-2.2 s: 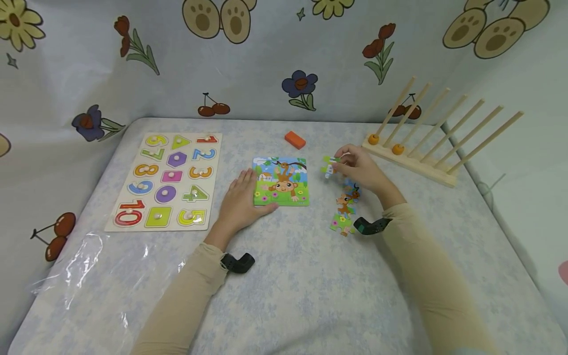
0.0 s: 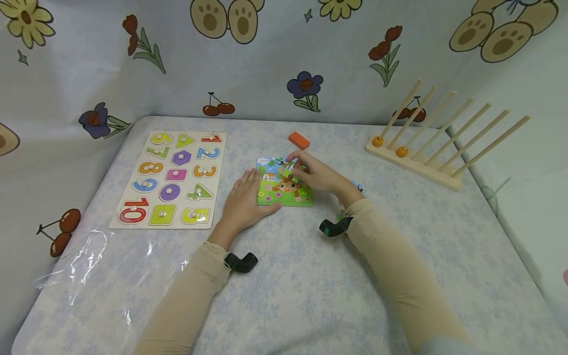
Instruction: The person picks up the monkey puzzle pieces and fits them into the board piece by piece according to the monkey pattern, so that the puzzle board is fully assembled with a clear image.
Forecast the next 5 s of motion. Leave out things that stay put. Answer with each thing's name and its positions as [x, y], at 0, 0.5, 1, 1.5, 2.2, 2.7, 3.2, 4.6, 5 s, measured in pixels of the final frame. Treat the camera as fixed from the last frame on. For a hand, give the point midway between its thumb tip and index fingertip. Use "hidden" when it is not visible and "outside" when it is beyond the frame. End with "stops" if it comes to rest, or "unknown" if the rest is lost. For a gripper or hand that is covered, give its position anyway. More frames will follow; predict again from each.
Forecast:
jigsaw piece with white house and greenery: [287, 173] [277, 173] [269, 175] [266, 174] [267, 175] [267, 179] stops
right hand: [292, 166] [286, 166] [278, 173] [274, 175] stops

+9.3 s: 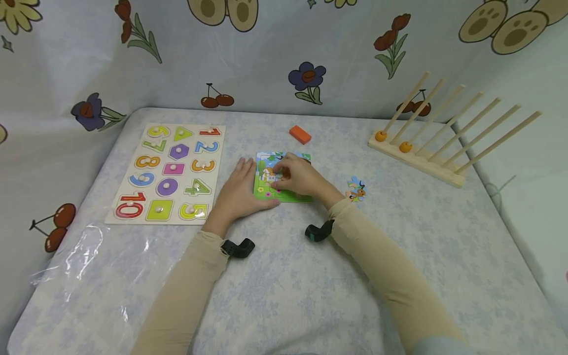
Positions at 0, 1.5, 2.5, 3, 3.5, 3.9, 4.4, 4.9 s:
right hand: [275, 179] [284, 158] [281, 162] [278, 171] [277, 172] [276, 172] [274, 171] [281, 166]

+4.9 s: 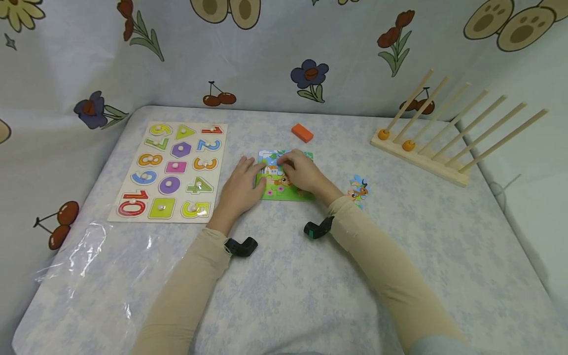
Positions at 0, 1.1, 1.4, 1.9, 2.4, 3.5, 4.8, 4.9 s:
right hand: [283, 165] [279, 170] [278, 171] [276, 171] [276, 169] [292, 164] [357, 197] [357, 198]

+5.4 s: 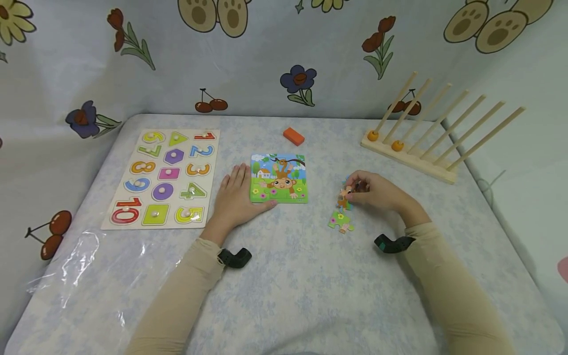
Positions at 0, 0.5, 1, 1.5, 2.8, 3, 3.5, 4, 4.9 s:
jigsaw piece with brown monkey face: [343, 199] [342, 184] [334, 179] [327, 175] [315, 172] [307, 172] [295, 170] [287, 168] [280, 163]
right hand: [351, 193] [356, 181] [343, 176] [336, 172] [324, 171] [318, 169] [304, 166] [292, 164] [288, 158]

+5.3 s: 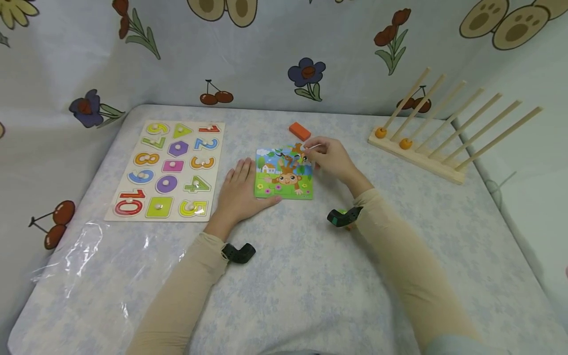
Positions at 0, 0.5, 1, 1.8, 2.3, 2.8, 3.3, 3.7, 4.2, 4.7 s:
jigsaw piece with brown monkey face: [298, 154] [299, 155] [297, 158] [296, 159] [292, 162] [285, 166] [284, 166] stops
right hand: [308, 150] [310, 154] [307, 158] [303, 153] [299, 155] [290, 164] [289, 163] stops

